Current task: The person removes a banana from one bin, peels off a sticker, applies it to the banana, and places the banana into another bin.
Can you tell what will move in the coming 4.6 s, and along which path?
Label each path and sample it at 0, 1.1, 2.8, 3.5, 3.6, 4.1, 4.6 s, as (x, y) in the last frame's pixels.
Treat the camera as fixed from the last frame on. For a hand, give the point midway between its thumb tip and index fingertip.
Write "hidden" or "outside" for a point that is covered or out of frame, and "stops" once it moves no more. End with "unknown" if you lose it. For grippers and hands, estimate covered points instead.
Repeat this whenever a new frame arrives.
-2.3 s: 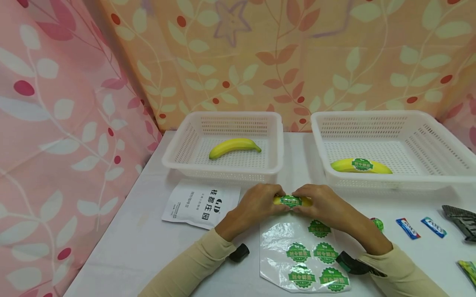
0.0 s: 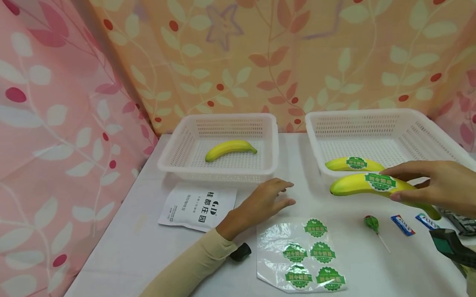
yellow banana: (382, 184) (379, 170) (350, 157) (343, 159) stops
left hand: (295, 195) (328, 161) (328, 162) (328, 162) (327, 161) (327, 162) (304, 183)
right hand: (389, 186) (390, 172) (363, 157) (348, 159) (344, 164) (331, 176) (332, 176)

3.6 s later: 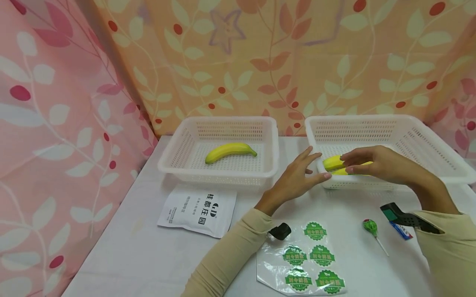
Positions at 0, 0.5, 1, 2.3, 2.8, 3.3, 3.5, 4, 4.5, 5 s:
left hand: (327, 164) (327, 165) (304, 185) (171, 154) stops
right hand: (343, 167) (331, 179) (331, 179) (330, 177) (303, 154) (257, 145) (246, 143) (238, 144) (237, 146) (235, 153)

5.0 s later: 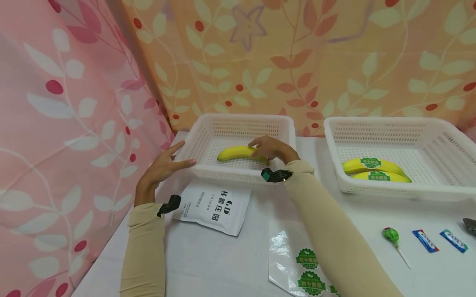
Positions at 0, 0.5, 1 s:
right hand: (249, 151) (250, 162) (254, 152)

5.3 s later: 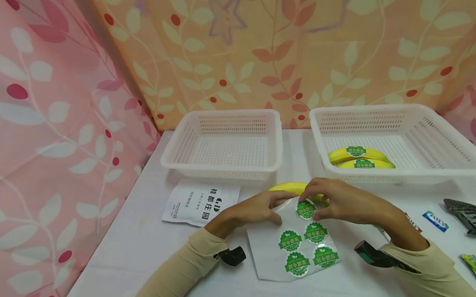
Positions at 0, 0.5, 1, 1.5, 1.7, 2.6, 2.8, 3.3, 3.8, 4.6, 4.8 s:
glossy sheet of green stickers: (293, 239) (294, 238) (295, 246) stops
round green sticker: (306, 210) (306, 206) (313, 203) (312, 196) (306, 196) (297, 195) stops
left hand: (291, 211) (291, 210) (293, 221) (299, 219) (303, 211) (291, 196) (289, 192) (293, 192) (296, 189) (293, 193) (293, 195)
right hand: (304, 214) (306, 214) (315, 203) (315, 194) (310, 195) (302, 195) (303, 190) (303, 188) (303, 189) (295, 196) (295, 196)

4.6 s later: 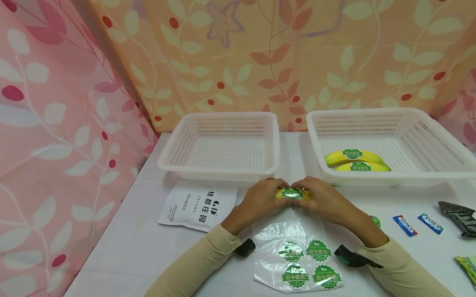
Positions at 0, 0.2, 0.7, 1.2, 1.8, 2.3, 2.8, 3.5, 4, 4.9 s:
yellow banana: (293, 194) (293, 195) (294, 195) (294, 196) (296, 196) (345, 194) (397, 183) (395, 185) (395, 145) (359, 137)
round green sticker: (292, 193) (292, 194) (293, 195) (293, 195) (296, 196) (344, 192) (400, 181) (395, 183) (397, 144) (357, 135)
left hand: (290, 196) (290, 197) (287, 199) (290, 197) (294, 195) (292, 187) (309, 191) (337, 159) (334, 161) (334, 161)
right hand: (292, 198) (292, 198) (295, 199) (295, 198) (300, 200) (349, 196) (405, 184) (401, 188) (401, 149) (367, 138)

